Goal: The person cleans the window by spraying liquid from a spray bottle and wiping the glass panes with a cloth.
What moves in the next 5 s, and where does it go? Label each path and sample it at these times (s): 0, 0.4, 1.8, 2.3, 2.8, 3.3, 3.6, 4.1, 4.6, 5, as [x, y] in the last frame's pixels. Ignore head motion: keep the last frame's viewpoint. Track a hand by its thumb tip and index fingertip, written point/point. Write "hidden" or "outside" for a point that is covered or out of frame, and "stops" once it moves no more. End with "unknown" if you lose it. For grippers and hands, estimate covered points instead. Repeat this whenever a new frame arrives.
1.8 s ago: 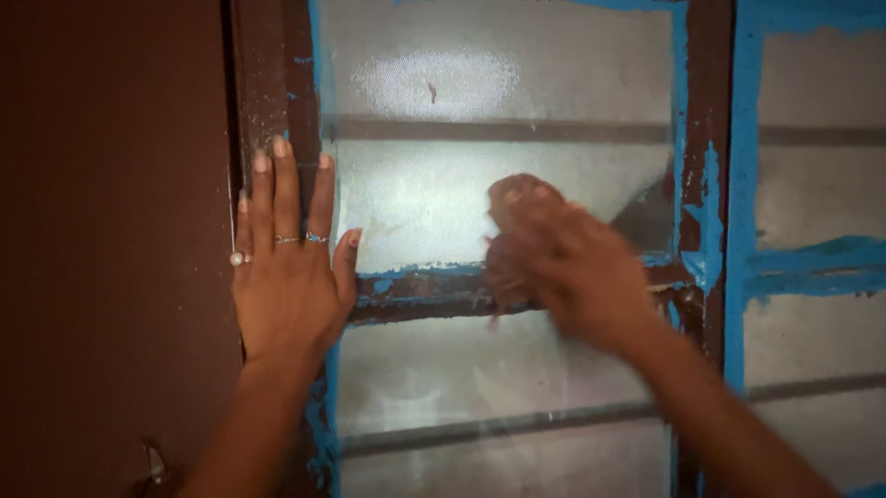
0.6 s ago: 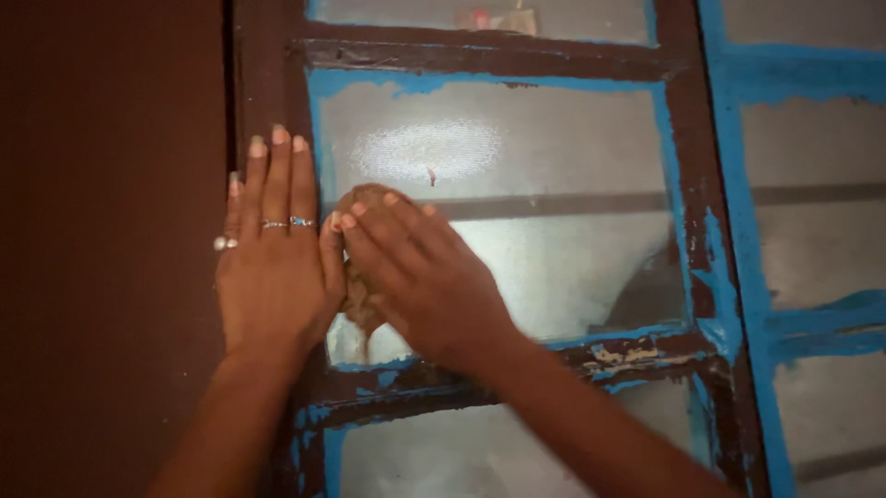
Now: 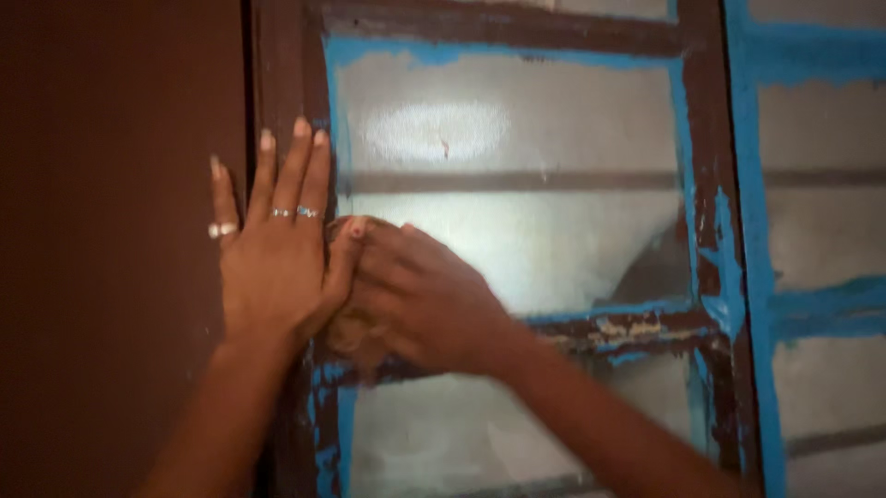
brown cloth: [359, 296] [611, 242] [669, 399] [613, 453] outside outside [600, 462] outside [427, 496] outside
left hand: [355, 212]/[313, 136] [364, 274]/[316, 201] [368, 465]/[310, 401] [358, 486]/[312, 425] [346, 490]/[312, 431] [337, 495]/[315, 436] outside/[316, 438] outside/[317, 441] outside/[317, 446] outside/[327, 458]
right hand: [378, 326]/[340, 284] [581, 250]/[590, 213] [618, 418]/[625, 385] [551, 495]/[546, 482] outside outside [576, 488]/[576, 468] outside outside [600, 495]/[621, 472]

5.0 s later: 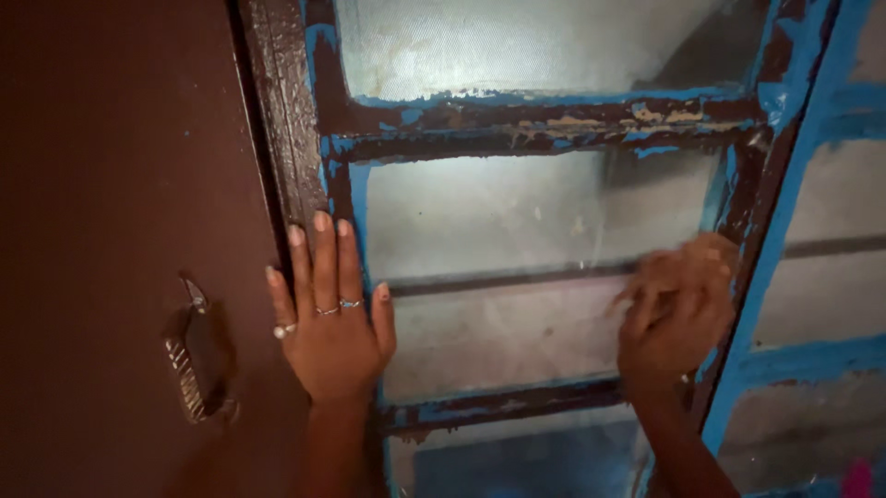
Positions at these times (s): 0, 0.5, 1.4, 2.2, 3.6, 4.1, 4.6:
brown cloth: [681, 279] [563, 330] [592, 303] [462, 358] [478, 322] [460, 276] [606, 200]
left hand: [371, 280]/[341, 225] [370, 281]/[349, 231] [369, 281]/[352, 231] [376, 281]/[357, 231] [376, 289]/[359, 238] [377, 288]/[350, 238] [369, 292]/[347, 242]
right hand: [598, 272]/[622, 254] [543, 355]/[535, 342] [548, 321]/[555, 287] [482, 361]/[457, 347] [493, 329]/[471, 311] [464, 302]/[450, 276] [539, 218]/[543, 194]

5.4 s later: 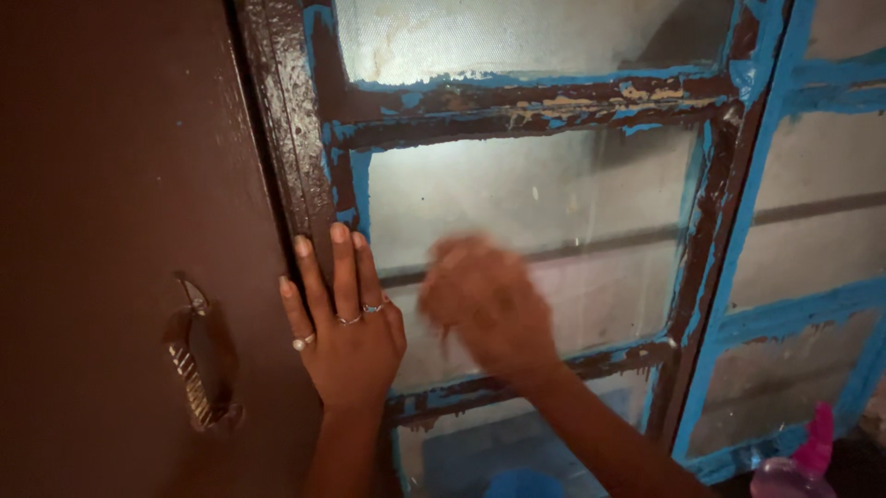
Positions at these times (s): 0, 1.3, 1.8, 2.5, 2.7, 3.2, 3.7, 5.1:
brown cloth: [458, 281] [532, 298] [631, 198] [551, 238] [549, 251] [579, 230] [559, 234] [473, 215]
left hand: [365, 290]/[352, 237] [381, 294]/[356, 242] [461, 290]/[423, 231] [577, 242]/[548, 192] [560, 247]/[546, 193] [579, 247]/[588, 193] [564, 265]/[586, 210] [486, 199]/[475, 141]
right hand: [471, 293]/[458, 275] [525, 318]/[516, 297] [570, 230]/[635, 167] [645, 253]/[636, 209] [645, 254]/[636, 215] [664, 254]/[653, 222] stops

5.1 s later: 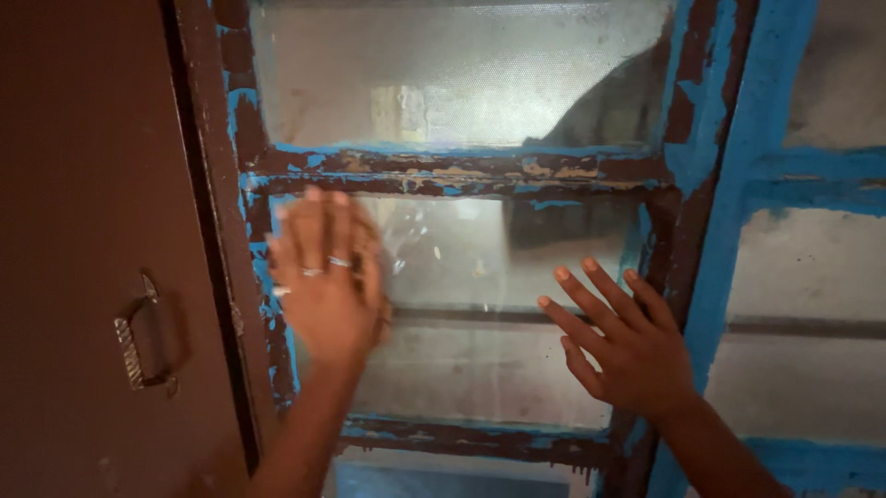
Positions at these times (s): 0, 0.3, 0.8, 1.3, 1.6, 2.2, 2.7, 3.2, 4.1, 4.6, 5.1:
brown cloth: [339, 263] [403, 270] [478, 292] [502, 287] [433, 232] [458, 252] [378, 262] [376, 264] [373, 294] [386, 303] [383, 272]
left hand: [366, 251]/[343, 201] [428, 291]/[438, 253] [478, 293]/[504, 262] [518, 303]/[557, 269] [462, 233]/[460, 186] [478, 253]/[488, 209] [393, 241]/[388, 199] [389, 253]/[400, 215] [392, 307]/[404, 269] [414, 319]/[426, 282] [431, 270]/[392, 222]
right hand: [567, 336]/[545, 301] [568, 335]/[547, 300] [569, 335]/[548, 299] [572, 335]/[553, 305] [571, 336]/[552, 305] [572, 336]/[559, 311] [601, 301]/[618, 263] [615, 298]/[644, 253] [611, 298]/[626, 256] [571, 312]/[609, 248] [576, 315]/[610, 254]

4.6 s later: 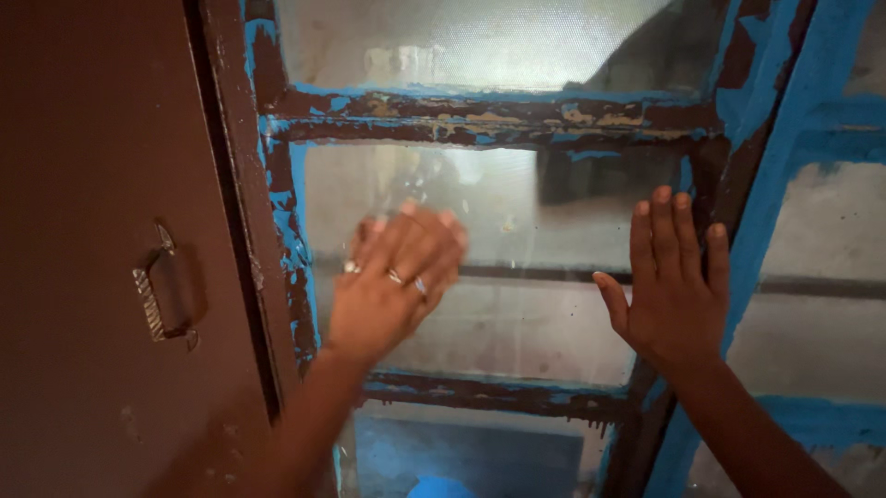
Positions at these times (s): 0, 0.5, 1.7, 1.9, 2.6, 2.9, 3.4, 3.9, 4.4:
brown cloth: [410, 257] [409, 224] [615, 226] [580, 218] [628, 194] [609, 209] [591, 289] [538, 302] [485, 306]
left hand: [437, 274]/[452, 236] [458, 223]/[420, 171] [489, 208]/[461, 145] [487, 210]/[461, 147] [487, 209]/[463, 145] [488, 207]/[463, 145] [428, 262]/[406, 206] [375, 301]/[356, 254] [378, 302]/[359, 255]
right hand: [599, 270]/[643, 204] [605, 273]/[645, 210] [523, 278]/[575, 216] [521, 271]/[536, 217] [593, 238]/[568, 205] [575, 264]/[558, 238] [543, 343]/[525, 321] [518, 326]/[513, 319] [484, 339]/[471, 320]

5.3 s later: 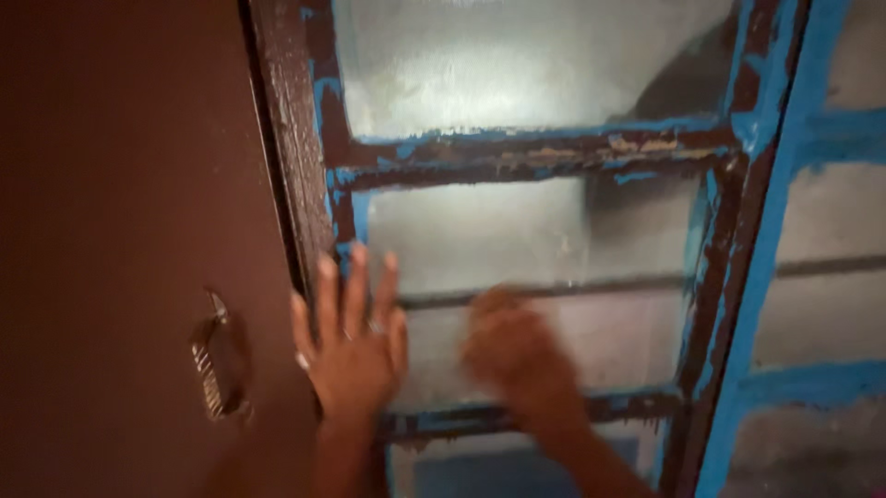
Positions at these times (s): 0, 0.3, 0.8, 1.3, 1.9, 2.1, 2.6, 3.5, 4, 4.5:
brown cloth: [497, 332] [493, 267] [430, 300] [417, 299] [453, 233] [560, 189] [515, 188] [431, 307] [444, 322] [597, 288]
left hand: [394, 304]/[385, 254] [363, 287]/[349, 233] [355, 288]/[328, 239] [359, 292]/[330, 239] [360, 298]/[331, 245] [361, 296]/[330, 244] [357, 298]/[331, 246] [359, 303]/[334, 251] [357, 308]/[334, 258] [358, 312]/[335, 263]
right hand: [487, 364]/[469, 342] [488, 306]/[474, 292] [438, 324]/[426, 311] [431, 324]/[412, 314] [455, 251]/[444, 228] [508, 219]/[505, 188] [465, 221]/[459, 182] [444, 328]/[424, 311] [462, 334]/[436, 314] [560, 300]/[566, 268]

